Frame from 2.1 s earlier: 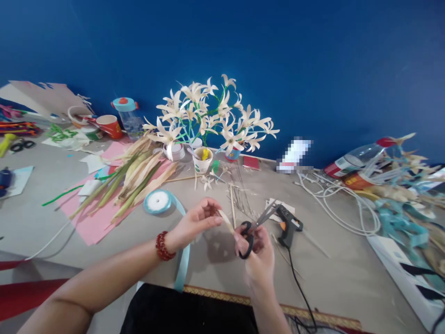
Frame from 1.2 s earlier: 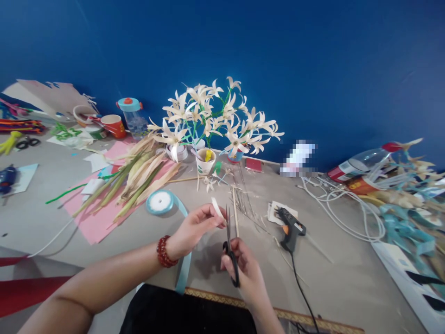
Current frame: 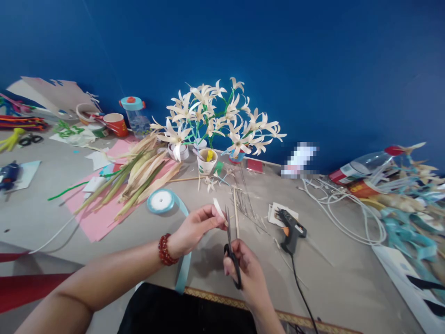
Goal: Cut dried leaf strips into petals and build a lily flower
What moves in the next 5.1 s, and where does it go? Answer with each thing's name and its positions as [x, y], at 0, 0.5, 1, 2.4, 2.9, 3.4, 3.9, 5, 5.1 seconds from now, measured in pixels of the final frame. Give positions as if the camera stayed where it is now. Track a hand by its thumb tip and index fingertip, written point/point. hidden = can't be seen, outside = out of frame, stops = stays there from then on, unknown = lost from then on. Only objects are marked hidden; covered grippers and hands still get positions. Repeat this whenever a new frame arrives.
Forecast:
black-handled scissors: [231, 250] [238, 250] [237, 257] [238, 259] [240, 258] [248, 233] [254, 233] [237, 258] [237, 258]
pale dried leaf strip (petal): [219, 210] [220, 210] [227, 220] [228, 223] [230, 222] [232, 242] [229, 232] [224, 224] [224, 224]
left hand: [224, 217]/[221, 222] [227, 219]/[223, 224] [231, 232]/[225, 239] [230, 237]/[223, 242] [230, 238]/[224, 241] [230, 251]/[225, 254] [231, 233]/[230, 233] [229, 227]/[221, 229] [229, 227]/[221, 229]
right hand: [224, 255]/[230, 258] [230, 251]/[237, 258] [232, 264]/[239, 264] [235, 266]/[243, 272] [234, 264]/[246, 271] [232, 243]/[242, 236] [236, 236]/[244, 233] [230, 264]/[238, 264] [230, 264]/[238, 264]

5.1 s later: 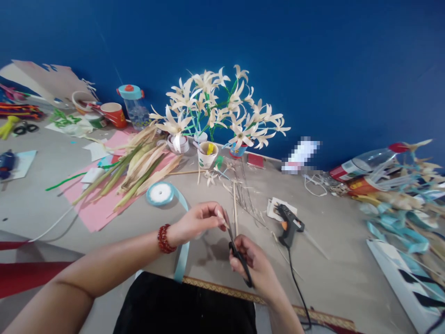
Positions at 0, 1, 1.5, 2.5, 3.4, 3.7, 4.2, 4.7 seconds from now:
black-handled scissors: [235, 250] [249, 240] [246, 225] [251, 224] [236, 246] [235, 245] [237, 245] [257, 251]
left hand: [228, 220]/[220, 222] [230, 221]/[223, 223] [230, 224]/[224, 224] [229, 221]/[225, 223] [228, 217]/[222, 219] [228, 217]/[222, 220] [228, 217]/[222, 220] [225, 211]/[224, 218]
right hand: [228, 255]/[236, 255] [236, 244]/[244, 245] [227, 229]/[236, 226] [232, 226]/[238, 224] [229, 252]/[237, 251] [228, 252]/[238, 252] [228, 250]/[242, 252] [250, 250]/[262, 257]

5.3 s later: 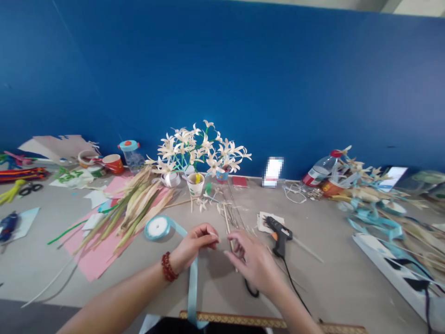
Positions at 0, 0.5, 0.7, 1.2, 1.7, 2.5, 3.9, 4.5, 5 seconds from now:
pale dried leaf strip (petal): [218, 238] [213, 228] [215, 229] [214, 231] [214, 233] [215, 228] stops
left hand: [218, 237]/[214, 238] [207, 223]/[211, 225] [213, 230]/[213, 233] [205, 230]/[208, 233] [209, 234]/[210, 239] [208, 227]/[212, 226] [210, 231]/[211, 238] [211, 231]/[211, 238] [208, 228]/[208, 236]
right hand: [233, 251]/[230, 244] [220, 225]/[219, 230] [217, 228]/[217, 234] [221, 231]/[221, 237] [219, 231]/[219, 238] [222, 228]/[221, 234] [226, 226]/[224, 228] [220, 230]/[218, 232] [223, 229]/[220, 228]

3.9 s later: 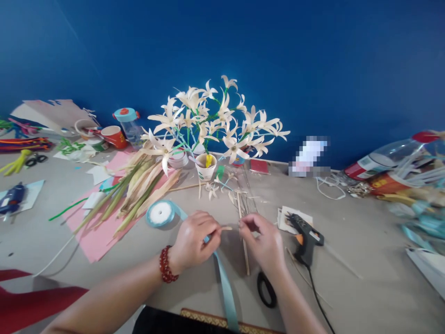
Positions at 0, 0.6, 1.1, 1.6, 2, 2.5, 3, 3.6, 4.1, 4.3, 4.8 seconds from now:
left hand: [220, 231]/[220, 239] [220, 231]/[220, 239] [217, 227]/[216, 236] [217, 228]/[215, 237] [219, 227]/[218, 236] [223, 226]/[218, 233] [222, 235]/[227, 229] [218, 230]/[223, 222] [216, 227]/[219, 224] [220, 231]/[224, 234] [216, 227]/[217, 234]
right hand: [240, 225]/[237, 227] [232, 230]/[230, 231] [236, 228]/[232, 226] [241, 227]/[235, 222] [229, 234]/[225, 236] [231, 236]/[229, 225] [233, 233]/[229, 235] [233, 232]/[233, 238] [233, 232]/[234, 239] [231, 233]/[230, 236] [240, 227]/[238, 228]

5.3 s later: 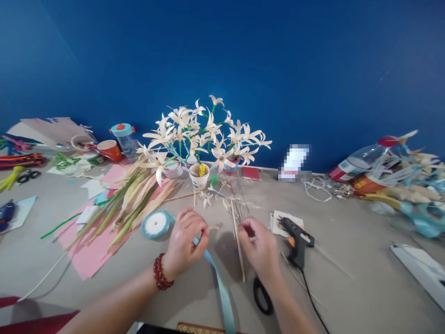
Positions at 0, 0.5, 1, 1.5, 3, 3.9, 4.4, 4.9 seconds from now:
black-handled scissors: [261, 291] [261, 291] [261, 291] [261, 291] [261, 291] [261, 291] [261, 291] [272, 287]
pale dried leaf strip (petal): [214, 227] [212, 204] hidden hidden [224, 219] [226, 236] [223, 232] [223, 237]
left hand: [208, 229]/[210, 235] [211, 210]/[214, 212] [219, 201]/[218, 203] [214, 206]/[217, 204] [223, 211]/[225, 216] [224, 236]/[222, 238] stops
right hand: [240, 228]/[238, 233] [283, 232]/[279, 237] [275, 233]/[270, 234] [276, 228]/[271, 230] [234, 226]/[233, 225] [229, 229]/[232, 236] [265, 254]/[268, 260] [273, 296]/[278, 297]

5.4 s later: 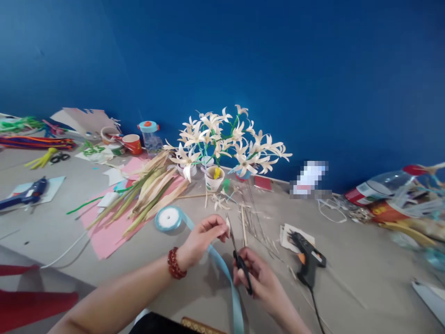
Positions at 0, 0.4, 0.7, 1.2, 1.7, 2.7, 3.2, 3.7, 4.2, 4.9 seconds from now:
black-handled scissors: [238, 260] [236, 256] [236, 257] [236, 258] [237, 258] [241, 260] [261, 247] [262, 246] [240, 257] [238, 259]
pale dried leaf strip (petal): [228, 226] [227, 222] [228, 223] [227, 224] [227, 226] [228, 232] [241, 258] [240, 246] [227, 225] [226, 225]
left hand: [228, 226]/[225, 232] [226, 223]/[225, 231] [227, 224]/[226, 232] [227, 226]/[226, 233] [227, 226]/[227, 235] [229, 230]/[225, 239] [243, 258]/[236, 260] [242, 250]/[239, 245] [230, 228]/[225, 233] [228, 225]/[223, 229]
right hand: [236, 265]/[239, 269] [236, 261]/[234, 265] [235, 260]/[235, 266] [233, 260]/[237, 267] [235, 259]/[240, 271] [239, 262]/[246, 272] [241, 256]/[247, 246] [242, 254]/[249, 246] [238, 258]/[237, 263] [235, 263]/[237, 267]

